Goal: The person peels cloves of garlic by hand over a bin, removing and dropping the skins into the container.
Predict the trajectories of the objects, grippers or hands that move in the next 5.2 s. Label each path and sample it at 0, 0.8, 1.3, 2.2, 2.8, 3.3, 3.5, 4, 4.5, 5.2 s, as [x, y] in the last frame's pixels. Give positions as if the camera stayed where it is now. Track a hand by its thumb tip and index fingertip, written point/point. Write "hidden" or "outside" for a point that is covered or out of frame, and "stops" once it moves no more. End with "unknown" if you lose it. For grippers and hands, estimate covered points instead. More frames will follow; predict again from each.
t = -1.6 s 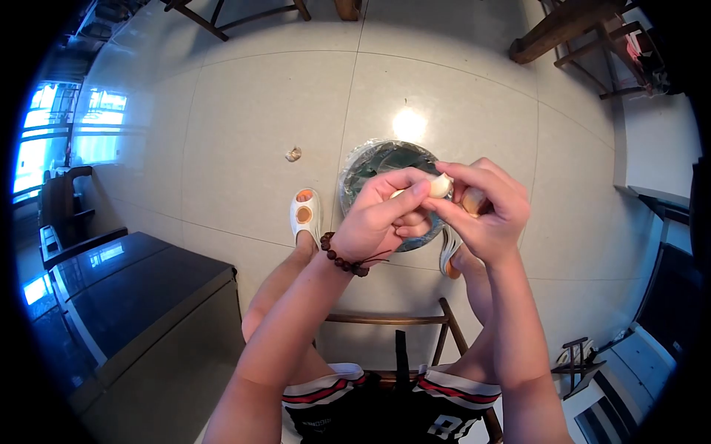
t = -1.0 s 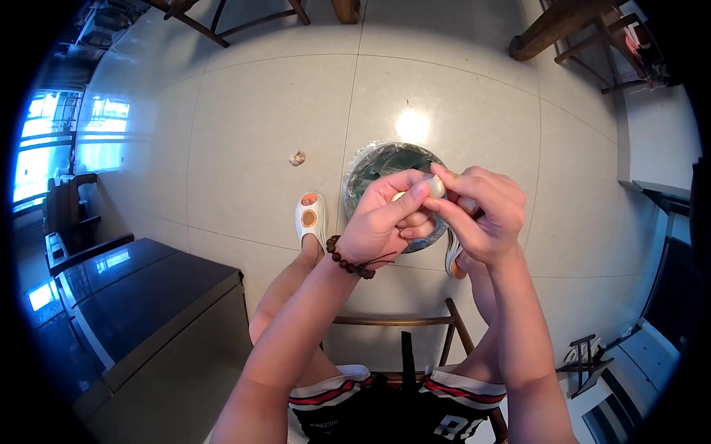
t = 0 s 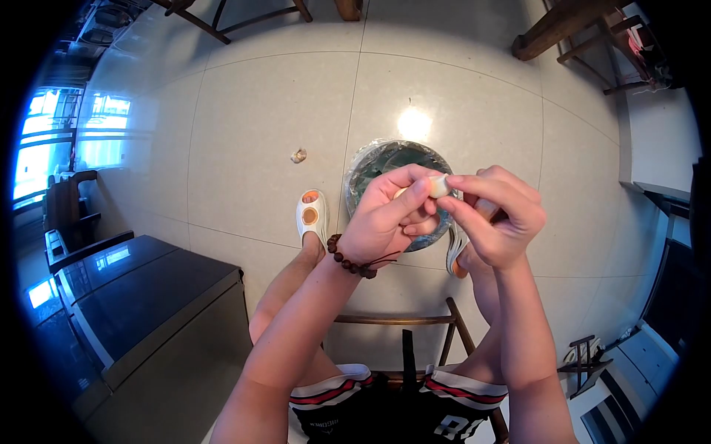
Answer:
peeled garlic clove: [438, 186] [437, 181] [434, 176] [422, 169] [427, 173] [430, 176] [430, 176] [425, 171] [411, 157] [421, 164]
unpeeled partial garlic bulb: [485, 208] [486, 206] [482, 203] [474, 206] [477, 208] hidden hidden hidden [469, 198] [463, 189]
left hand: [419, 181]/[439, 178] [417, 178]/[437, 174] [419, 182]/[435, 170] [407, 169]/[427, 163] [411, 171]/[429, 165] [409, 168]/[437, 173] [410, 168]/[439, 176] [409, 167]/[425, 172] [392, 157]/[411, 155] [409, 167]/[412, 167]
right hand: [442, 201]/[451, 176] [450, 190]/[456, 180] [449, 186]/[457, 179] [442, 193]/[449, 189] [444, 188]/[450, 183] [442, 192]/[446, 184] [445, 191]/[449, 183] [439, 194]/[441, 189] [441, 194]/[444, 187] [426, 178]/[432, 157]

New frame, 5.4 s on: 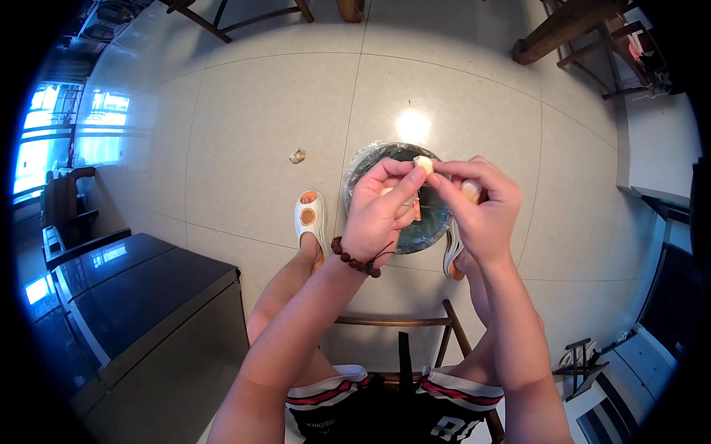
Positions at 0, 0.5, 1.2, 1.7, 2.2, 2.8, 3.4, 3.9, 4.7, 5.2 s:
peeled garlic clove: [423, 166] [423, 165] [427, 165] [438, 190] [435, 199] [435, 205] [425, 201] [428, 165] [438, 162] [440, 163]
unpeeled partial garlic bulb: [470, 192] [470, 193] [470, 193] [466, 203] [462, 210] [465, 206] [469, 202] [475, 196] [482, 193] [482, 190]
garlic clove with loose skin: [388, 192] [401, 197] [411, 201] [417, 215] hidden hidden hidden [425, 204] [416, 192] [411, 186]
left hand: [411, 172]/[413, 170] [411, 170]/[416, 167] [414, 169]/[423, 161] [422, 176]/[441, 182] [425, 177]/[437, 192] [429, 183]/[434, 199] [419, 174]/[425, 191] [421, 165]/[424, 165] [430, 168]/[426, 160] [436, 171]/[426, 161]
right hand: [434, 178]/[439, 166] [434, 177]/[440, 167] [435, 178]/[441, 158] [425, 200]/[433, 169] [420, 208]/[435, 190] [439, 190]/[442, 187] [431, 196]/[438, 188] [437, 181]/[443, 164] [449, 174]/[455, 161] [455, 169]/[458, 162]

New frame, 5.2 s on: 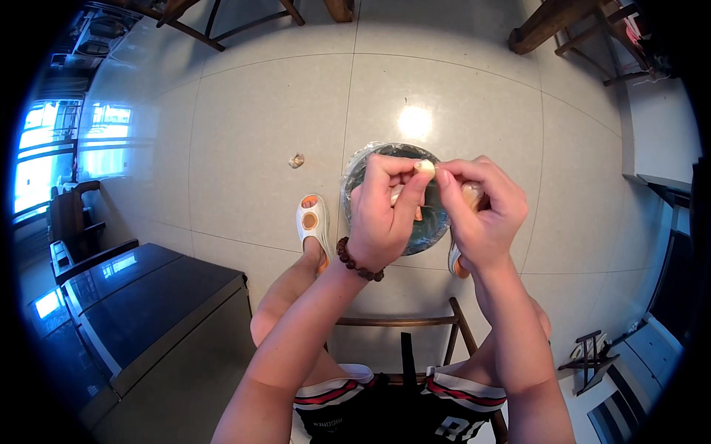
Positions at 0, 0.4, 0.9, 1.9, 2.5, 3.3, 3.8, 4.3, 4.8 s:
peeled garlic clove: [425, 169] [408, 159] [426, 172] [418, 166] [418, 175] [420, 174] [422, 181] [421, 175] [419, 176]
garlic clove with loose skin: [397, 194] [399, 201] [409, 212] [386, 190] [383, 193] [386, 192] [390, 195] [386, 193] [404, 208]
left hand: [422, 177]/[411, 167] [391, 150]/[415, 156] [409, 164]/[432, 172] [417, 171]/[425, 158] [417, 184]/[420, 165] [422, 183]/[423, 166] [421, 189]/[425, 172] [417, 182]/[425, 168] [410, 172]/[428, 175]
right hand: [441, 174]/[444, 167] [439, 178]/[440, 172] [424, 188]/[423, 158] [429, 175]/[429, 164] [435, 172]/[431, 174] [434, 176]/[432, 174] [433, 179]/[439, 181] [437, 177]/[439, 171] [435, 180]/[436, 172]

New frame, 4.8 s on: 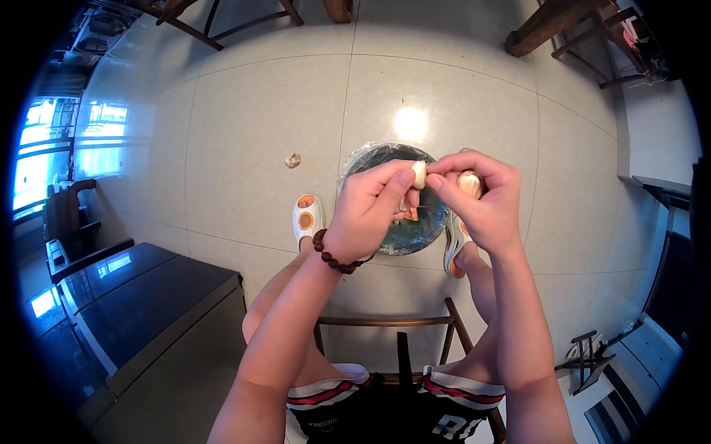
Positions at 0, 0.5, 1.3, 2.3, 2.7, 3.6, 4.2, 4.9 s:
peeled garlic clove: [418, 174] [420, 182] [417, 175] [419, 182] [418, 185] [419, 191] [419, 189] [411, 170]
unpeeled partial garlic bulb: [469, 185] [466, 194] [462, 197] [461, 190] [468, 192] [460, 194] stops
left hand: [409, 170]/[426, 174] [408, 168]/[429, 191] [399, 163]/[426, 181] [407, 163]/[426, 195] [405, 161]/[424, 201] [412, 168]/[416, 209] [413, 167]/[422, 203] [402, 161]/[422, 176]
right hand: [433, 178]/[434, 170] [428, 190]/[429, 177] [422, 184]/[426, 170] [430, 186]/[439, 180] [436, 186]/[440, 178] [439, 193]/[444, 184] [432, 191]/[436, 184] [432, 192]/[437, 185]

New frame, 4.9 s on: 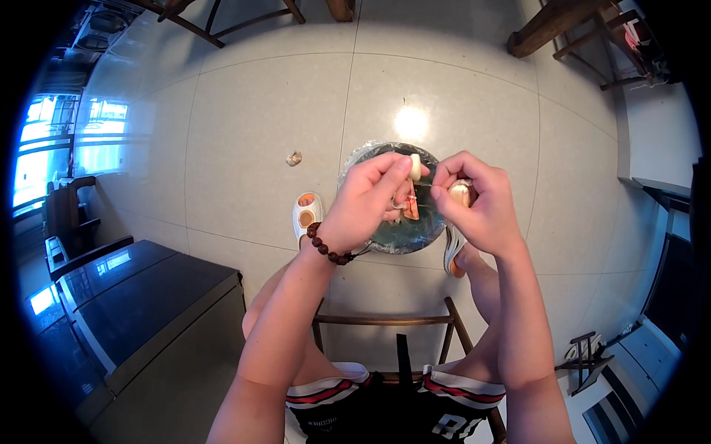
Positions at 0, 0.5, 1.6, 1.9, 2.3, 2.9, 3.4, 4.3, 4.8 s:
peeled garlic clove: [414, 168] [402, 161] [416, 164] [416, 163] [416, 165] [418, 167] [418, 171] [398, 164] [401, 173]
unpeeled partial garlic bulb: [460, 194] hidden [460, 183] [461, 182] [460, 185] [461, 187] [463, 188] [452, 183] [438, 187]
garlic clove with loose skin: [398, 203] hidden [402, 203] [402, 201] [401, 201] [401, 201] [402, 203] [377, 191] [342, 190]
left hand: [405, 159]/[425, 174] [396, 156]/[413, 164] [406, 162]/[428, 168] [404, 163]/[428, 167] [406, 163]/[423, 172] [405, 162]/[425, 176] [409, 166]/[427, 179] [379, 159]/[408, 167] [385, 168]/[405, 183]
right hand: [435, 190]/[441, 184] [438, 196]/[440, 193] [429, 175]/[431, 168] [428, 174]/[432, 168] [427, 176]/[432, 167] [429, 180]/[432, 171] [430, 179]/[429, 169] [422, 185]/[429, 177] [402, 186]/[404, 164]

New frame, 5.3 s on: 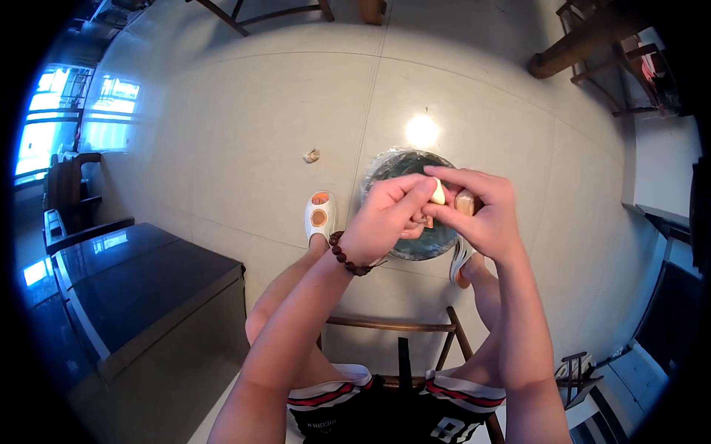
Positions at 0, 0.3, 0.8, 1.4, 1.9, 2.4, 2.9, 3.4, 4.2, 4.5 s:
peeled garlic clove: [437, 192] [392, 169] [358, 185] [342, 193] stops
unpeeled partial garlic bulb: [464, 203] [414, 180] hidden hidden [451, 220] [461, 209] [442, 211] [438, 203] [432, 189] [420, 187]
garlic clove with loose skin: [349, 191] [330, 189] [241, 185] [247, 182] hidden hidden hidden hidden hidden hidden
left hand: [426, 181]/[448, 201] [326, 158]/[351, 171] [240, 182]/[248, 164] [248, 176]/[256, 159] [419, 205]/[435, 224] [458, 187]/[457, 211] [438, 188]/[431, 203] [432, 179]/[434, 197] [433, 185]/[435, 206] [431, 180]/[426, 200]
right hand: [429, 204]/[431, 172] [376, 190]/[380, 161] [319, 189]/[321, 182] [310, 169]/[314, 159] [439, 224]/[442, 205] [459, 199]/[459, 192] [448, 186]/[443, 188] [438, 189]/[437, 195] [436, 189]/[429, 186] [434, 192]/[431, 193]

